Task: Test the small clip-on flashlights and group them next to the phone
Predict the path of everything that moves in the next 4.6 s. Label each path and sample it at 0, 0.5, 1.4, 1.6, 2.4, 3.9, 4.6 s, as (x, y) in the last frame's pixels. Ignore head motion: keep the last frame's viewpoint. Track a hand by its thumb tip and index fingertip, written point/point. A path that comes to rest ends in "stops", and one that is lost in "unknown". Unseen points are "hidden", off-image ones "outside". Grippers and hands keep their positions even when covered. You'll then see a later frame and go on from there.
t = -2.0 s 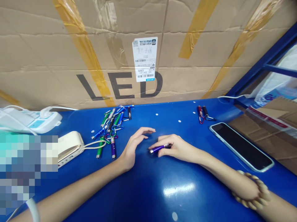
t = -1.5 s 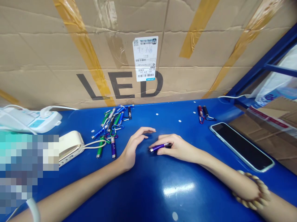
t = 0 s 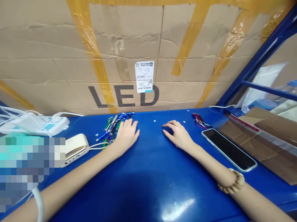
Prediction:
black clip-on flashlight: (130, 118) (155, 137) (157, 134) (156, 135) (157, 140) (157, 143) (156, 141)
left hand: (139, 129)/(140, 125) (151, 140)/(157, 136) (153, 132)/(157, 132) (153, 134)/(155, 132) (144, 133)/(151, 130) (147, 133)/(156, 133) (147, 133)/(156, 133)
right hand: (165, 130)/(163, 127) (161, 132)/(161, 136) (156, 136)/(150, 134) (157, 136)/(151, 138) (154, 143)/(147, 140) (152, 148)/(151, 149) (153, 145)/(150, 147)

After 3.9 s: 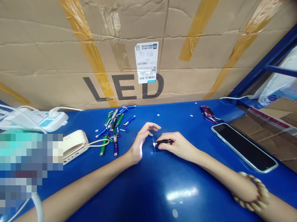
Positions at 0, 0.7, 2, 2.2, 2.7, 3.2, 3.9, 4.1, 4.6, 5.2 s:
black clip-on flashlight: (162, 142) (160, 140) (161, 142) (161, 142) (161, 142) (160, 142) (159, 143) (156, 136) (183, 112) (205, 109)
left hand: (149, 130)/(160, 130) (149, 130)/(160, 130) (149, 130)/(159, 130) (149, 131)/(160, 130) (149, 131)/(160, 130) (149, 130)/(160, 130) (149, 130)/(160, 130) (149, 130)/(159, 129) (145, 127)/(152, 126) (147, 127)/(153, 128)
right hand: (155, 146)/(154, 147) (157, 143)/(153, 144) (155, 146)/(154, 146) (155, 145)/(153, 146) (157, 143)/(153, 145) (156, 144)/(154, 147) (158, 137)/(155, 147) (158, 136)/(152, 137) (178, 121)/(178, 115) (191, 114)/(198, 114)

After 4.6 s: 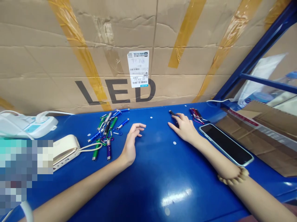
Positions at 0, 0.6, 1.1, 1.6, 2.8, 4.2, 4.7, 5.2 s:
black clip-on flashlight: (173, 115) (193, 111) stops
blue clip-on flashlight: (123, 123) (123, 123) (122, 125) (146, 132) (151, 132) (153, 133) (154, 133) (156, 135)
left hand: (138, 129)/(145, 128) (140, 130)/(146, 131) (141, 133)/(140, 122) (142, 132)/(146, 130) (155, 134)/(153, 131) (150, 131)/(151, 132) (151, 130)/(144, 134) (148, 128)/(148, 134)
right hand: (169, 122)/(170, 117) (181, 116)/(188, 116) (181, 112)/(181, 115) (173, 116)/(172, 120) (153, 135)/(149, 128) (155, 135)/(149, 132) (153, 135)/(149, 132) (153, 139)/(153, 136)

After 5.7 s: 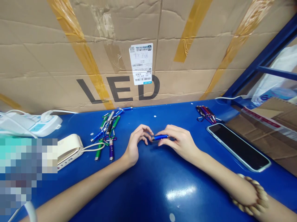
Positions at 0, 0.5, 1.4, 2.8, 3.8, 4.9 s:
blue clip-on flashlight: (161, 137) (159, 139) (158, 139) (157, 140) (157, 140) (156, 143)
right hand: (157, 142)/(156, 138) (156, 145)/(154, 139) (155, 145)/(154, 139) (153, 141)/(150, 140) (153, 143)/(151, 142) (153, 149)/(149, 142)

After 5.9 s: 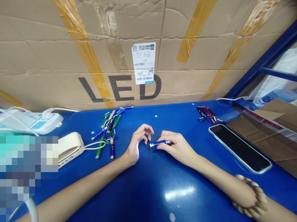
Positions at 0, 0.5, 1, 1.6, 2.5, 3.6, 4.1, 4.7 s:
blue clip-on flashlight: (159, 143) (156, 142) (156, 145) (157, 136) hidden (198, 115) stops
green clip-on flashlight: (116, 121) (116, 121) (116, 121) (116, 121) (116, 121) (150, 132) (160, 132) (160, 131)
left hand: (146, 130)/(153, 134) (145, 130)/(153, 134) (146, 130)/(152, 134) (142, 128)/(145, 128) (146, 132)/(149, 133) (151, 130)/(154, 122) (165, 136)/(163, 126) (153, 118)/(157, 126)
right hand: (152, 145)/(153, 146) (153, 145)/(149, 142) (152, 147)/(149, 145) (158, 138)/(153, 132) (186, 116)/(180, 116) (159, 136)/(151, 127) (159, 134)/(155, 131) (160, 133)/(152, 125)

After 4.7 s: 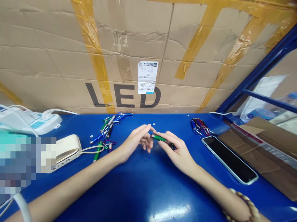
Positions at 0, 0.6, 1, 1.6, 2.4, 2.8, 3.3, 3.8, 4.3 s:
green clip-on flashlight: (159, 138) (157, 141) (158, 139) (157, 147) (157, 144) (157, 145) (156, 144) (155, 151) (154, 151)
left hand: (153, 125)/(156, 133) (154, 131)/(150, 130) (153, 130)/(149, 128) (140, 134)/(151, 128) (143, 134)/(152, 132) stops
right hand: (159, 140)/(152, 132) (157, 143)/(148, 137) (158, 140)/(152, 138) (154, 146)/(151, 149) (158, 140)/(153, 144) (155, 145)/(153, 147) (156, 143)/(152, 145) (151, 158)/(148, 151) (154, 145)/(148, 149)

